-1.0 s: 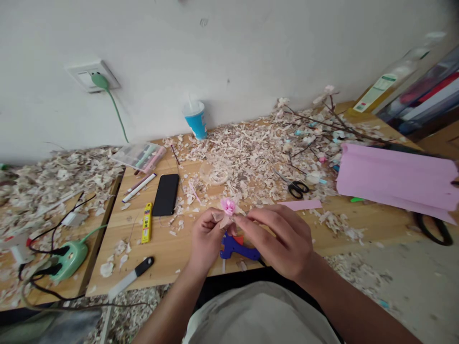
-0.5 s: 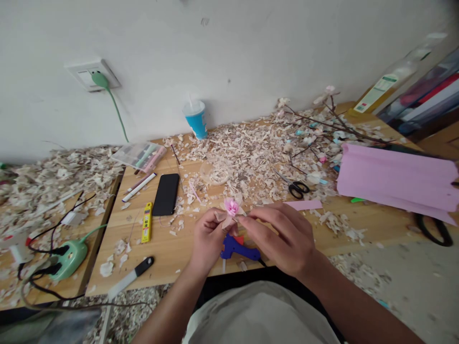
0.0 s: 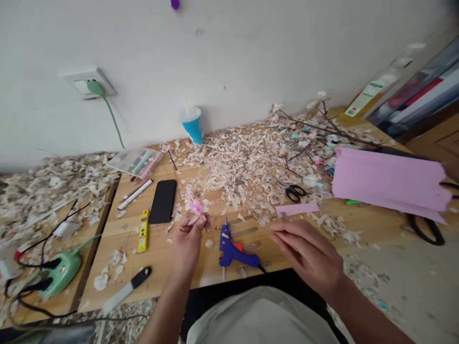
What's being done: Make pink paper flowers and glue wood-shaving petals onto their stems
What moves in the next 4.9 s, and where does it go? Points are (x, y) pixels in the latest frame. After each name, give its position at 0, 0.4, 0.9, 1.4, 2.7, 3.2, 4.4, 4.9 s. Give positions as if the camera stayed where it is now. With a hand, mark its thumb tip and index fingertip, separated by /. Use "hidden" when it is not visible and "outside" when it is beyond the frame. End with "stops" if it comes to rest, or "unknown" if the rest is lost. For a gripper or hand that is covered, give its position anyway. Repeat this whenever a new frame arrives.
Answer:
pink paper flower on a twig stem: (196, 207) (175, 198) (187, 198) (181, 197) (184, 196) (183, 196) (190, 196) (205, 203)
left hand: (205, 217)/(206, 221) (189, 206)/(186, 207) (195, 206)/(193, 206) (192, 206)/(190, 208) (194, 206)/(191, 207) (193, 206)/(191, 208) (194, 207)/(194, 208) (198, 211)/(204, 217)
right hand: (278, 238)/(274, 238) (320, 251)/(318, 250) (279, 251)/(282, 259) (260, 222)/(254, 227) (264, 230)/(256, 235) (263, 231)/(261, 238) (238, 261)/(245, 259) (247, 260)/(240, 242)

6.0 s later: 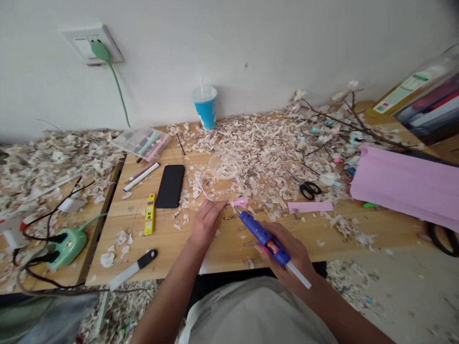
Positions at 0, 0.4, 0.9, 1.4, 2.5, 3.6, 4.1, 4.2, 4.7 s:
pink paper flower on a twig stem: (240, 203) (240, 204) (240, 202) (239, 203) (231, 200) (214, 190) stops
blue hot glue gun: (265, 238) (265, 234) (265, 234) (265, 235) (261, 244) (254, 243) stops
left hand: (221, 211)/(228, 201) (221, 212)/(229, 202) (221, 212)/(229, 203) (221, 212)/(228, 203) (216, 207)/(222, 200) (202, 201)/(206, 196) stops
right hand: (260, 243)/(258, 231) (260, 240)/(259, 232) (260, 239)/(261, 234) (260, 240)/(262, 237) (257, 249)/(256, 241) (237, 165)/(233, 171) (220, 175)/(222, 170) (221, 171)/(223, 168) (225, 176)/(227, 171)

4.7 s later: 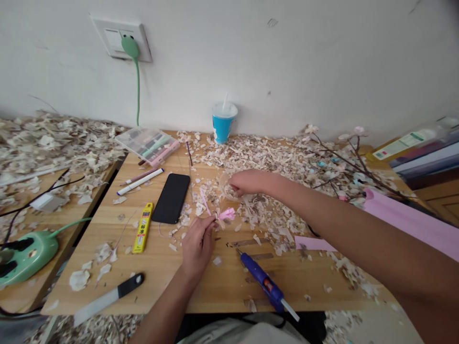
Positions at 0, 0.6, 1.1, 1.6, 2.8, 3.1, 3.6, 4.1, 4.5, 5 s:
pink paper flower on a twig stem: (227, 214) (229, 215) (230, 218) (222, 212) (216, 175) (216, 175) (219, 178) (216, 176) (217, 176) (245, 190)
wood-shaving petal: hidden hidden hidden hidden hidden hidden hidden hidden (239, 177) (288, 193)
left hand: (211, 225)/(217, 219) (213, 226)/(219, 221) (213, 227)/(219, 223) (209, 223)/(214, 217) (209, 185)/(211, 182) (208, 187)/(210, 183) (210, 187)/(213, 184) (208, 186)/(211, 183) (209, 187)/(212, 184) (234, 204)/(236, 203)

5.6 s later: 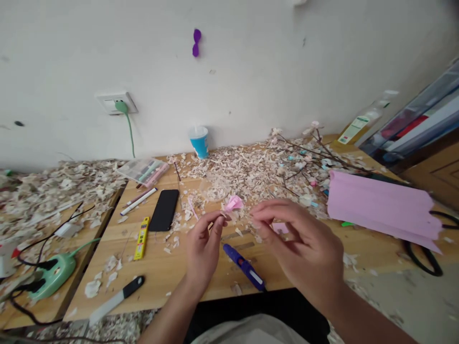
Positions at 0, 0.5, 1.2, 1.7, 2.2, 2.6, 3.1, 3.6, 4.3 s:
pink paper flower on a twig stem: (233, 204) (241, 208) (242, 210) (244, 212) (244, 212) (243, 210) (243, 210) (190, 196) (192, 202)
wood-shaving petal: (249, 216) (241, 218) (239, 219) (240, 223) (239, 222) (239, 219) (239, 219) hidden hidden
left hand: (222, 218)/(225, 215) (230, 224)/(233, 220) (230, 224)/(236, 220) (229, 225)/(236, 220) (228, 224)/(236, 219) (228, 223)/(235, 219) (229, 223)/(236, 219) (188, 209)/(190, 206) (184, 213)/(188, 209)
right hand: (260, 222)/(256, 221) (252, 225)/(243, 227) (252, 225)/(242, 221) (255, 238)/(245, 226) (253, 241)/(242, 230) (252, 239)/(242, 226) (252, 237)/(241, 222) (279, 267)/(272, 254) (234, 194)/(229, 194)

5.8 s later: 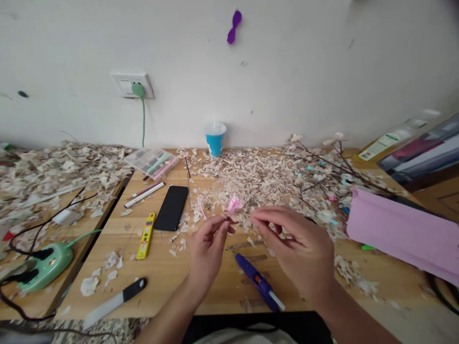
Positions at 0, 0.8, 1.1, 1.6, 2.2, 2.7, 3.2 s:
pink paper flower on a twig stem: (235, 204) (272, 230) (272, 229) (274, 229) (270, 229) (261, 228) (266, 232)
wood-shaving petal: (247, 214) (275, 245) (273, 245) (273, 242) (269, 242) hidden hidden
left hand: (228, 224)/(229, 220) (249, 245)/(257, 233) (249, 244)/(257, 232) (250, 242)/(261, 231) (248, 241)/(258, 230) (246, 242)/(254, 235) (245, 242)/(253, 237)
right hand: (259, 222)/(251, 218) (287, 259)/(283, 250) (284, 261)/(279, 251) (288, 258)/(285, 242) (285, 254)/(278, 241) (298, 270)/(290, 253) (293, 271)/(282, 255)

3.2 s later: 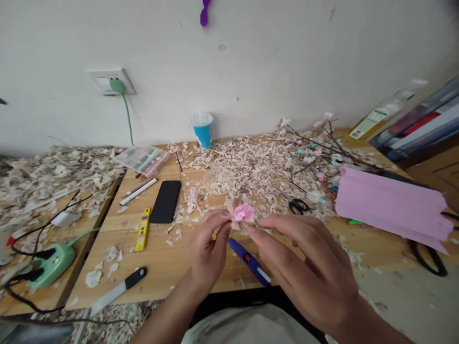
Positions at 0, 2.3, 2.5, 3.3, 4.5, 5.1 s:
pink paper flower on a twig stem: (243, 213) (233, 205) (231, 201) (249, 208) (233, 208) (237, 213)
blue hot glue gun: (248, 261) (248, 261) (248, 261) (248, 261) (250, 260) (315, 294)
left hand: (227, 225)/(233, 219) (220, 216)/(220, 212) (225, 216)/(225, 211) (239, 228)/(241, 220) (221, 218)/(222, 215) (220, 221)/(227, 216)

